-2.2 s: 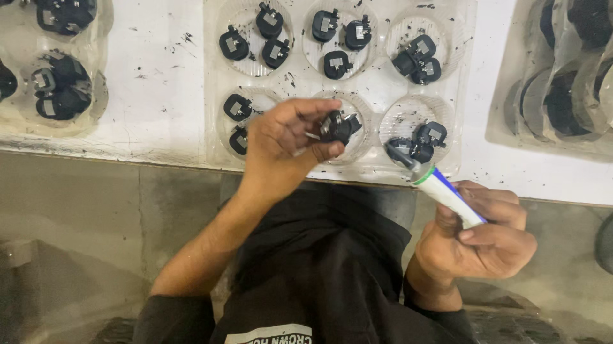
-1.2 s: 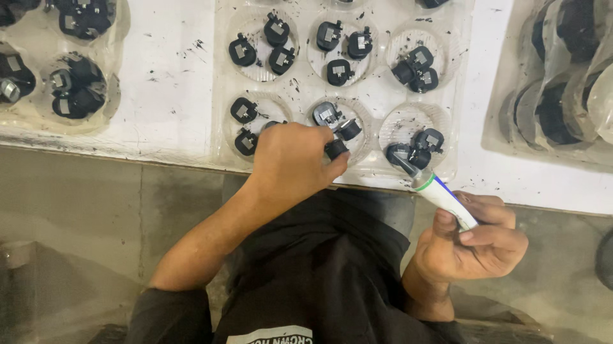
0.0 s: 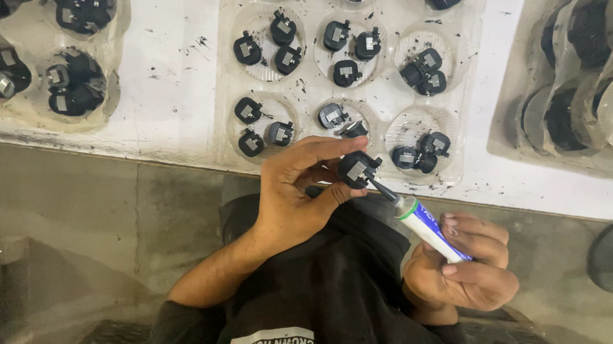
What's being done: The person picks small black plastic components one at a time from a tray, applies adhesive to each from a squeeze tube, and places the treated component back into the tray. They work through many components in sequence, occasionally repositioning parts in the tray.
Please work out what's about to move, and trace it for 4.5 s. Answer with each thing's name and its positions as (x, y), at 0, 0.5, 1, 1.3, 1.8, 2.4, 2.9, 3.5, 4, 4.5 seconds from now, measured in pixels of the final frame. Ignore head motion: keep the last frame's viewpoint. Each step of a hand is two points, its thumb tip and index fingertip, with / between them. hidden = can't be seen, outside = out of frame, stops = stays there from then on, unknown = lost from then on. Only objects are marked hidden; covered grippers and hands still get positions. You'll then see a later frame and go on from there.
white and blue adhesive tube: (422, 224) (418, 221) (416, 219) (415, 218) (424, 217) (419, 215) (451, 206) (450, 213) (459, 224) (443, 187)
small black plastic component: (356, 169) (359, 168) (357, 163) (359, 165) (369, 180) (363, 178) (325, 137) (331, 148) hidden hidden
small black plastic component: (355, 131) (355, 131) (355, 131) (355, 131) (355, 131) (355, 131) (355, 131) (355, 131) (369, 140) (330, 137)
left hand: (354, 186)/(361, 141) (360, 186)/(364, 142) (358, 183)/(361, 141) (364, 183)/(370, 142) (361, 195)/(375, 164) (351, 181)/(376, 166) (331, 151)/(323, 121) (348, 161)/(316, 144) (377, 153)/(366, 137) (331, 158)/(320, 123)
right hand: (421, 229)/(459, 260) (417, 232)/(444, 261) (421, 230)/(441, 261) (427, 222)/(438, 255) (428, 220)/(449, 254) (422, 217)/(443, 250) (456, 219)/(484, 246) (456, 228)/(480, 253) (472, 240)/(497, 264) (449, 204)/(473, 214)

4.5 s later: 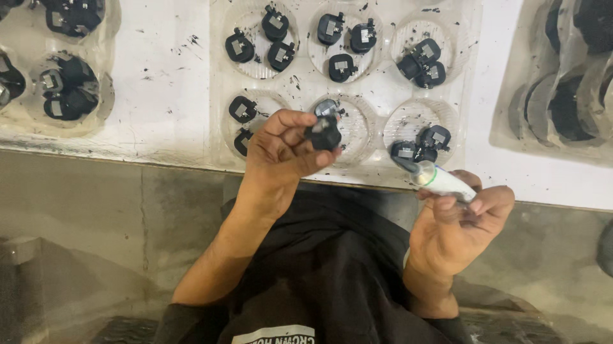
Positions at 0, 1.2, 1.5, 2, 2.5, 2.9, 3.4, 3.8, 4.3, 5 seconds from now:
white and blue adhesive tube: (442, 182) (414, 213) (414, 215) (407, 213) (428, 205) (419, 206) (415, 204) (442, 205) (452, 226) (428, 225)
small black plastic component: (325, 134) (352, 159) (352, 158) (352, 159) (361, 172) (363, 173) (352, 172) (341, 131) (362, 175) (363, 192)
left hand: (326, 156)/(314, 120) (354, 178)/(354, 134) (354, 177)/(354, 133) (355, 179)/(356, 138) (356, 186)/(367, 153) (355, 188)/(369, 159) (335, 180)/(358, 159) (347, 148)/(344, 112) (345, 190)/(375, 156) (340, 203)/(375, 179)
right hand: (448, 199)/(473, 209) (398, 233)/(435, 250) (393, 253)/(431, 250) (391, 251)/(428, 250) (435, 214)/(457, 244) (422, 210)/(448, 245) (424, 207)/(445, 241) (447, 216)/(474, 239) (457, 235)/(481, 257) (438, 229)/(460, 258)

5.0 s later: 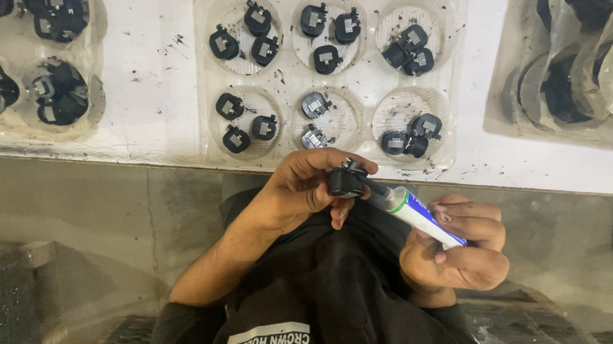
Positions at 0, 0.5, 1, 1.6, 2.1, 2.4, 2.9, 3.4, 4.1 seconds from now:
white and blue adhesive tube: (416, 213) (416, 215) (473, 209) (501, 208) (513, 215) (508, 216) (451, 216) (438, 210) (428, 206)
small black plastic component: (346, 182) (344, 180) (340, 136) (343, 129) (345, 123) stops
small black plastic component: (395, 142) (395, 142) (395, 142) (395, 142) (391, 149) (388, 155) (359, 139) (366, 156) (370, 150)
left hand: (322, 193)/(359, 168) (320, 189)/(351, 169) (337, 157)/(340, 120) (368, 159)/(375, 127) (391, 138)/(397, 132) (392, 171)/(399, 137) (368, 169)/(367, 136) (363, 173)/(373, 129) (365, 172)/(372, 127)
right hand: (425, 217)/(448, 246) (422, 216)/(445, 248) (472, 219)/(502, 243) (504, 221)/(530, 247) (523, 230)/(543, 251) (515, 231)/(533, 242) (452, 228)/(483, 245) (440, 223)/(483, 244) (441, 205)/(455, 242)

